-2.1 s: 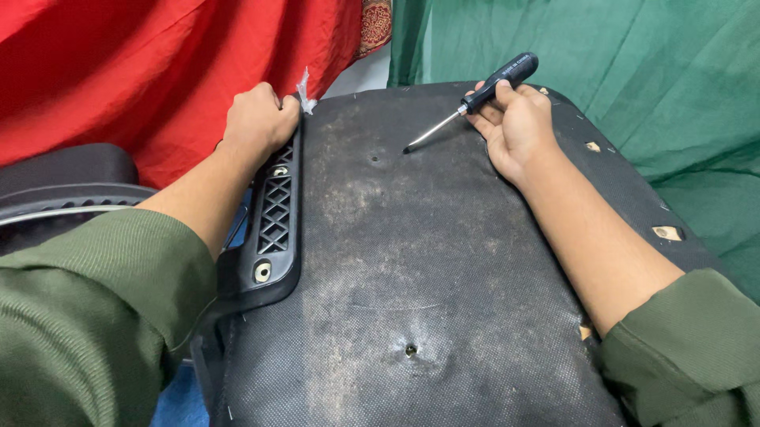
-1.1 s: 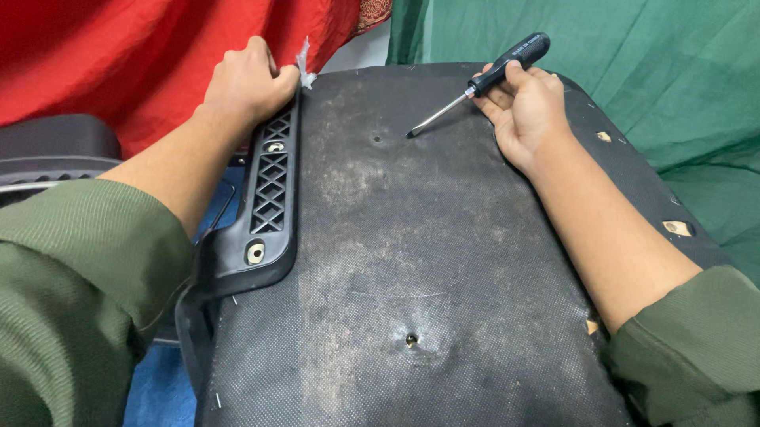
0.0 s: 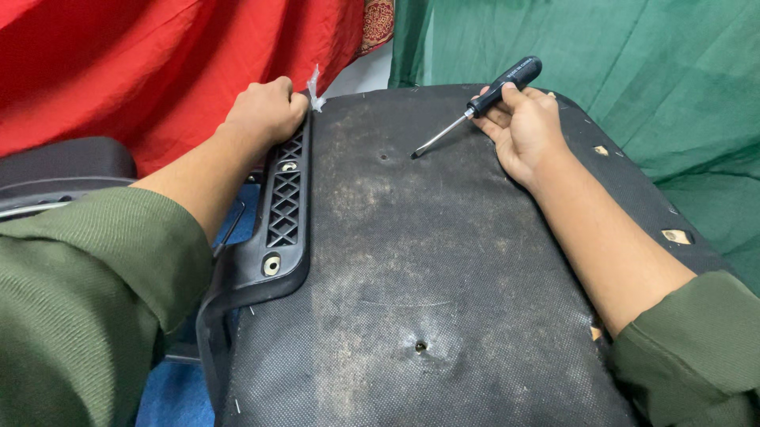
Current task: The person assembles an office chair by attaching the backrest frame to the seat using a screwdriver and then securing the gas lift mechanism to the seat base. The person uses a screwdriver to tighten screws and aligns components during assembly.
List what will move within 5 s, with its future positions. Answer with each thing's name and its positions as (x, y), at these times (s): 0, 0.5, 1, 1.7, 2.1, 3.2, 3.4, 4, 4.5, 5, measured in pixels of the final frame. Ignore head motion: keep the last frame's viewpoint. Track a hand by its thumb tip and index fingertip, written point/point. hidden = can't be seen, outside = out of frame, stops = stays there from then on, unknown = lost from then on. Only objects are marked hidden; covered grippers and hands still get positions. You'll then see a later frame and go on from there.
black-handled screwdriver: (477, 107) (477, 107) (476, 107) (478, 105) (480, 107) (491, 104) (498, 105) (497, 101) (499, 110) (492, 144)
black plastic chair armrest: (279, 232) (279, 232) (279, 232) (279, 232) (279, 232) (279, 232) (279, 232) (279, 232) (280, 233) (296, 229)
small metal screw: hidden hidden hidden hidden (279, 91) outside outside outside stops
left hand: (302, 92)/(286, 99) (299, 90)/(284, 104) (303, 93)/(274, 99) (286, 78)/(274, 97) (266, 77)/(261, 98) outside outside outside (317, 183)/(257, 190) (333, 204)/(291, 197)
right hand: (511, 82)/(497, 88) (510, 81)/(496, 88) (508, 81)/(495, 89) (510, 78)/(498, 87) (512, 78)/(498, 86) (523, 80)/(506, 86) (529, 81)/(513, 89) (527, 77)/(510, 88) (518, 72)/(509, 80) (476, 91)/(476, 98)

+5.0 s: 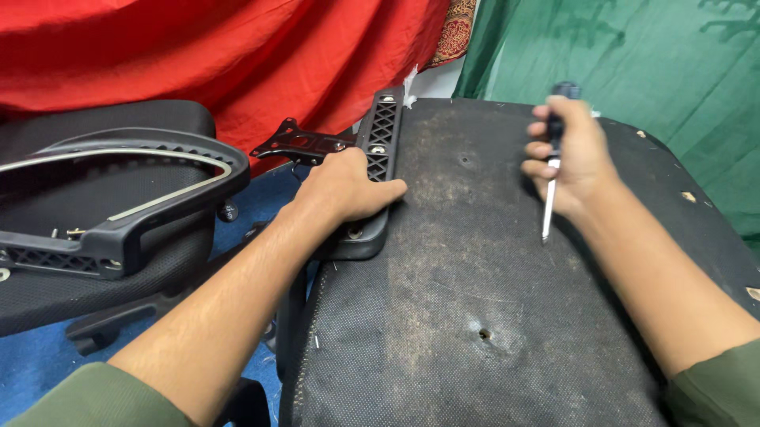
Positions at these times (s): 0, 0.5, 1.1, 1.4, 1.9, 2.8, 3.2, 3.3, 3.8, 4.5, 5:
black-handled screwdriver: (555, 160) (426, 172) (360, 70) (340, 135) (266, 192) (235, 203) (209, 217) (206, 218) (195, 198) (206, 212) (259, 189)
black plastic chair armrest: (367, 204) (310, 187) (274, 97) (175, 116) (41, 163) (14, 145) (8, 182) (8, 184) (4, 169) (28, 155) (39, 161)
left hand: (398, 190)/(356, 178) (341, 161)/(305, 147) (306, 35)/(277, 23) (120, 24)/(129, 36) outside outside outside outside outside outside (35, 159)/outside
right hand: (549, 108)/(546, 115) (390, 129)/(388, 133) (309, 29)/(317, 20) (282, 91)/(290, 81) (211, 141)/(216, 151) (191, 155)/(197, 170) (167, 184)/(185, 179) (164, 185)/(180, 178) (157, 168)/(171, 158) (168, 185)/(179, 171) (232, 143)/(232, 152)

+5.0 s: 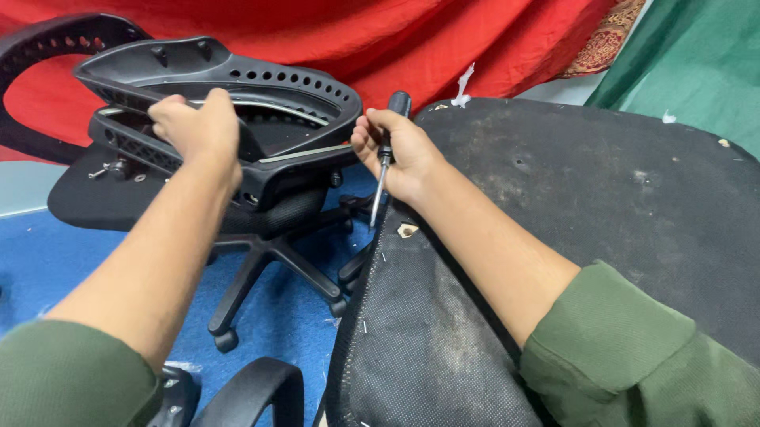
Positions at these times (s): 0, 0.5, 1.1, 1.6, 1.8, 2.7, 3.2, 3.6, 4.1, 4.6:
black-handled screwdriver: (386, 157) (555, 182) (659, 241) (636, 247) (635, 251) (587, 214) (521, 187) (482, 196) (477, 199) (477, 191)
wheeled chair base with gas lift and mounting plate: (382, 125) (382, 125) (382, 125) (382, 125) (382, 125) (382, 125) (389, 135) (342, 162) (325, 179) (334, 172)
black chair seat cushion: (564, 261) (603, 282) (631, 274) (626, 258) (624, 256) (574, 245) stops
left hand: (222, 96)/(180, 98) (465, 184)/(401, 154) (491, 193)/(431, 170) (497, 200)/(477, 172) (503, 202)/(493, 183) (543, 194)/(538, 184) (409, 144)/(405, 152) (323, 131)/(334, 144) (312, 145)/(324, 146) (327, 142)/(332, 140)
right hand: (374, 110)/(371, 117) (530, 133)/(527, 145) (614, 188)/(616, 196) (589, 211)/(591, 206) (590, 212)/(594, 207) (544, 193)/(557, 178) (491, 164)/(494, 159) (451, 178)/(453, 170) (444, 180)/(447, 173) (444, 171)/(448, 164)

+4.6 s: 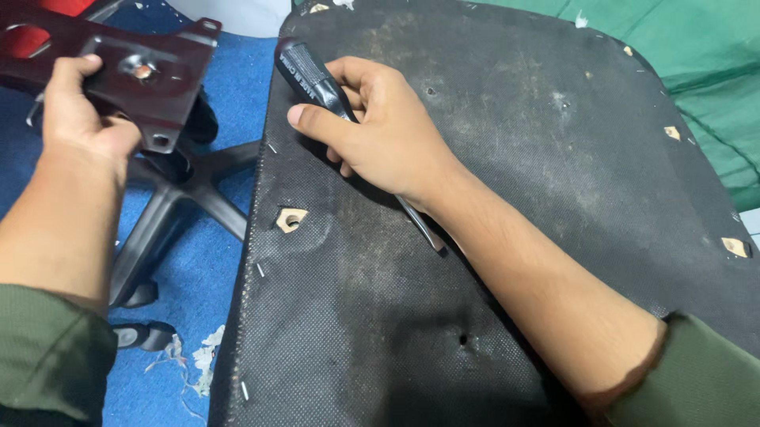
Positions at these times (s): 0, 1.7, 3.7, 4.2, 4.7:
black-handled screwdriver: (356, 140) (408, 144) outside (685, 40) (660, 19)
wheeled chair base with gas lift and mounting plate: (137, 107) outside (645, 5) (627, 31) (611, 4)
left hand: (92, 55)/(105, 49) outside outside (545, 17)/outside (550, 4)/outside
right hand: (294, 115)/(302, 97) (355, 110)/(368, 98) outside outside outside/(592, 5)

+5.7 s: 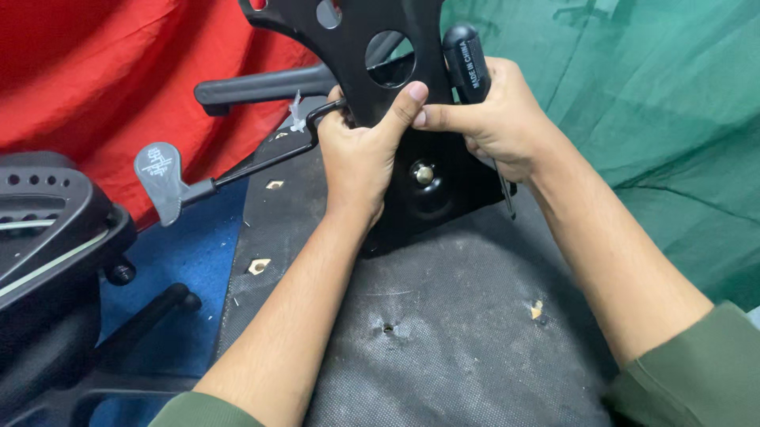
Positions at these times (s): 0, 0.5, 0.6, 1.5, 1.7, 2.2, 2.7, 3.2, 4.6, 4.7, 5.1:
black-handled screwdriver: (484, 119) (512, 160) (515, 160) (522, 174) (526, 171) (538, 195) (464, 261) (456, 212) (462, 221) (488, 221) (627, 241)
wheeled chair base with gas lift and mounting plate: (404, 125) (428, 149) (431, 150) (438, 134) (442, 129) (439, 125) (454, 140) (454, 98) (435, 69) (439, 61) (441, 93)
left hand: (419, 87)/(397, 82) (448, 125)/(422, 118) (451, 122)/(422, 125) outside/(361, 9) outside outside outside outside outside/(426, 8) outside/(425, 6) (402, 75)/(425, 109)
right hand: (416, 113)/(436, 93) (444, 154)/(470, 136) (445, 155)/(471, 135) (455, 156)/(476, 136) (458, 153)/(487, 138) (474, 185)/(509, 159) (429, 272)/(438, 252) (421, 224)/(434, 216) (436, 237)/(438, 217) (460, 237)/(460, 215) (559, 230)/(539, 203)

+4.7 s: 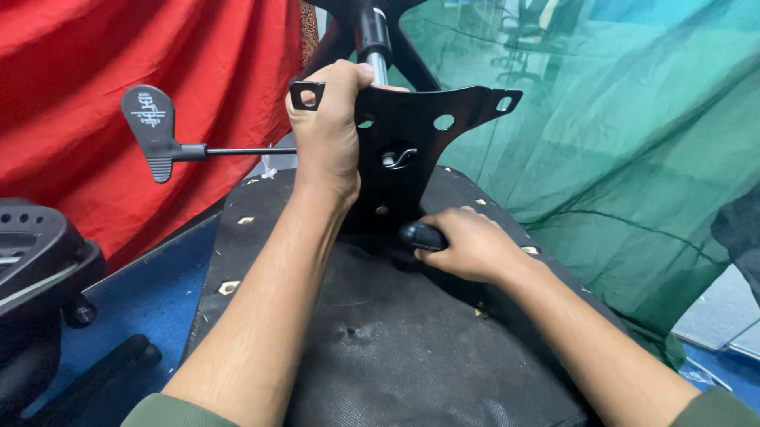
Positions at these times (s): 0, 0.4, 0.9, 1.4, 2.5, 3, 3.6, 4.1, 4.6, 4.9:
black-handled screwdriver: (443, 243) (545, 252) (540, 317) (537, 355) (516, 302) (498, 289) (510, 279) (553, 286) (553, 276) (564, 256)
wheeled chair base with gas lift and mounting plate: (386, 119) (383, 138) (393, 180) (405, 206) (393, 206) (387, 204) (395, 213) (388, 201) (384, 212) (376, 211)
left hand: (357, 69)/(373, 83) (355, 129)/(373, 151) (375, 281)/(361, 274) (391, 370)/(388, 302) (394, 375)/(371, 301) (384, 359)/(369, 296) (386, 366)/(364, 316) (387, 224)/(339, 175) (389, 259)/(353, 202) (256, 303)/(230, 275)
right hand: (421, 257)/(421, 239) (492, 244)/(480, 226) (485, 255)/(472, 260) (477, 318)/(463, 299) (455, 297)/(470, 278) (446, 292)/(462, 274) (460, 286)/(472, 274) (497, 294)/(508, 287) (503, 290)/(508, 277) (523, 273)/(551, 273)

